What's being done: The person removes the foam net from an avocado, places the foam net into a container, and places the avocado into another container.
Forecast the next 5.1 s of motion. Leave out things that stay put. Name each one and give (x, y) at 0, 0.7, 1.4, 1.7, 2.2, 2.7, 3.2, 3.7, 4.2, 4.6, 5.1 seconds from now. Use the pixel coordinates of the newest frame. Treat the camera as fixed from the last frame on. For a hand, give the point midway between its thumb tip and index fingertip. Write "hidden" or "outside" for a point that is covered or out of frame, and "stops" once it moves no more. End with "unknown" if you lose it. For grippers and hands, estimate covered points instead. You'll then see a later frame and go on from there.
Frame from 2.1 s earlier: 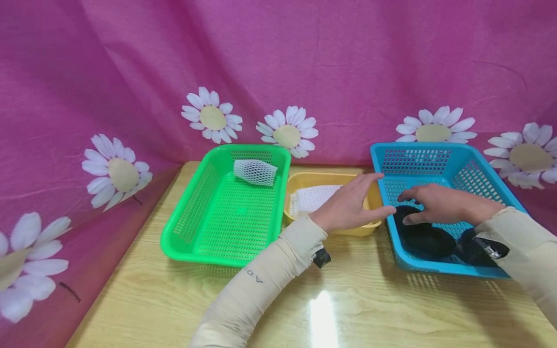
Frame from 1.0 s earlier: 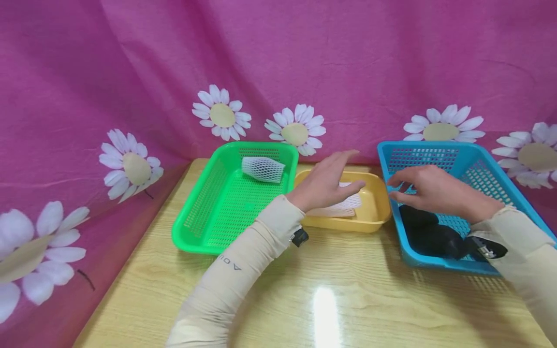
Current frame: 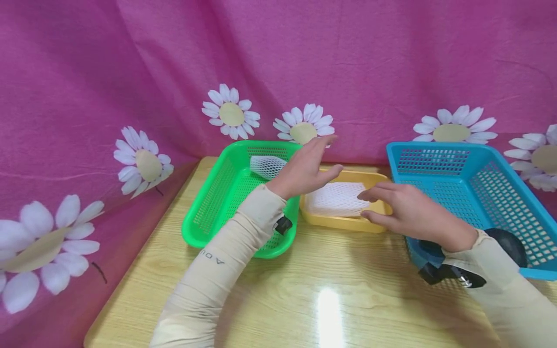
dark avocado: (270, 166) (270, 166) (270, 166) (270, 166) (270, 166) (270, 166) (270, 166) (293, 156) (299, 157) (300, 160) (298, 164)
white foam net: (267, 166) (267, 166) (267, 166) (267, 166) (267, 166) (267, 166) (267, 166) (302, 148) (310, 150) (311, 153) (309, 157)
left hand: (340, 152) (320, 152) (296, 149) (294, 153) (292, 162) (285, 168) (286, 167) (284, 170) (284, 172) (283, 174) (283, 178)
right hand: (359, 207) (349, 206) (338, 200) (332, 208) (326, 208) (313, 204) (310, 202) (312, 204) stops

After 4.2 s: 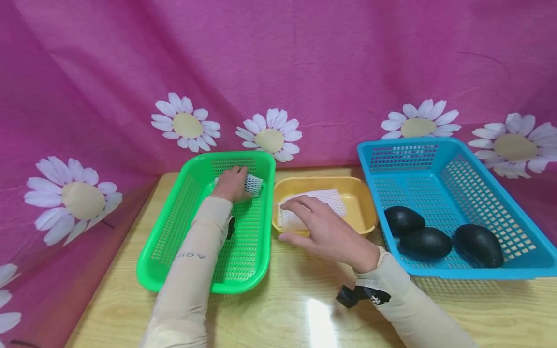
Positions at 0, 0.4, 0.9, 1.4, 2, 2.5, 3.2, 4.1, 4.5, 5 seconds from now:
dark avocado: (249, 184) (254, 185) (251, 191) (253, 193) (245, 194) (234, 210) (215, 266) hidden hidden hidden
white foam net: (252, 185) (251, 185) (251, 189) (251, 189) (247, 182) (250, 179) (253, 184) (265, 193) (275, 199) (291, 214)
left hand: (253, 182) (253, 184) (253, 188) (252, 189) (250, 183) (254, 179) (257, 183) (271, 191) (280, 196) (296, 208)
right hand: (284, 220) (285, 220) (284, 222) (284, 222) (282, 225) (284, 231) (295, 236) (301, 237) (304, 236) (313, 233)

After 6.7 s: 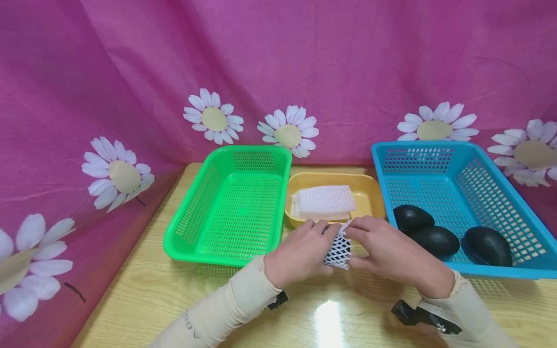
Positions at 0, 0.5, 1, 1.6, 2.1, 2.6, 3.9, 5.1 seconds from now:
dark avocado: (335, 251) (335, 262) stops
white foam net: (338, 249) (335, 261) (335, 264) (336, 265) (334, 264) (332, 264) stops
left hand: (338, 245) (335, 254) (335, 259) (336, 259) (333, 260) (330, 257) (329, 253) (326, 257)
right hand: (346, 246) (342, 255) (344, 260) (346, 261) (347, 262) (343, 261) (334, 259) (337, 260)

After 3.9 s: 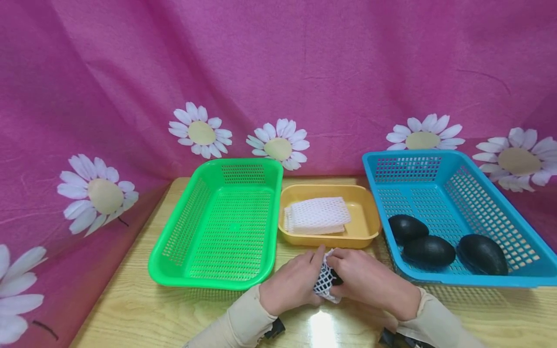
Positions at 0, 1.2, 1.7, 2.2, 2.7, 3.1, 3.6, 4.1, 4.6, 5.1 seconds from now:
dark avocado: (328, 279) (330, 278) (329, 278) (331, 278) (335, 278) (335, 279) (337, 279) (339, 280) stops
white foam net: (325, 279) (325, 279) (323, 278) (325, 278) (327, 280) (326, 280) (328, 279) (328, 277) (327, 274) (327, 267)
left hand: (324, 267) (322, 271) (321, 270) (322, 273) (320, 270) (318, 266) (318, 264) (318, 263) (317, 259) (318, 255)
right hand: (330, 273) (334, 275) (328, 274) (330, 276) (337, 278) (332, 278) (334, 279) (337, 279) (341, 281) (344, 284)

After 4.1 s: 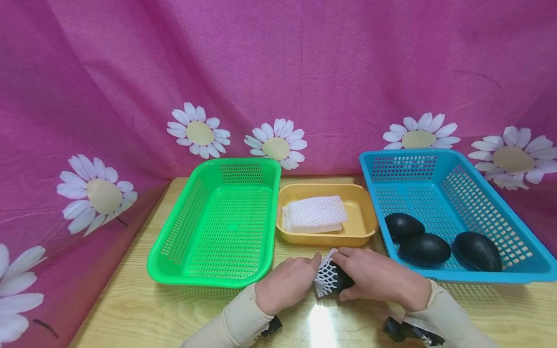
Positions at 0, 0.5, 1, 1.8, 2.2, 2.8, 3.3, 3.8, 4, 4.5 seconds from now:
white foam net: (326, 275) (324, 272) (325, 265) (324, 259) (324, 258) (324, 258) (325, 256) (327, 249) (326, 245) (323, 234)
left hand: (316, 261) (314, 257) (315, 253) (316, 245) (315, 245) (316, 245) (318, 242) (319, 239) (317, 236) (316, 225)

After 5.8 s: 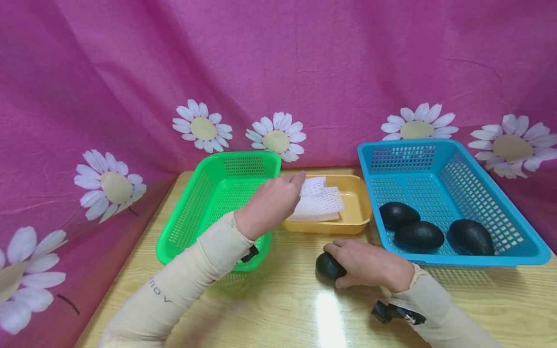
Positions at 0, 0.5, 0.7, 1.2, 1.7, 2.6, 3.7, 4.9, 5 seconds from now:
white foam net: (312, 187) (311, 173) (311, 167) (313, 154) (320, 160) (324, 178) (325, 195) (323, 191) (323, 190)
left hand: (303, 184) (301, 175) (300, 170) (301, 160) (308, 165) (315, 180) (319, 202) stops

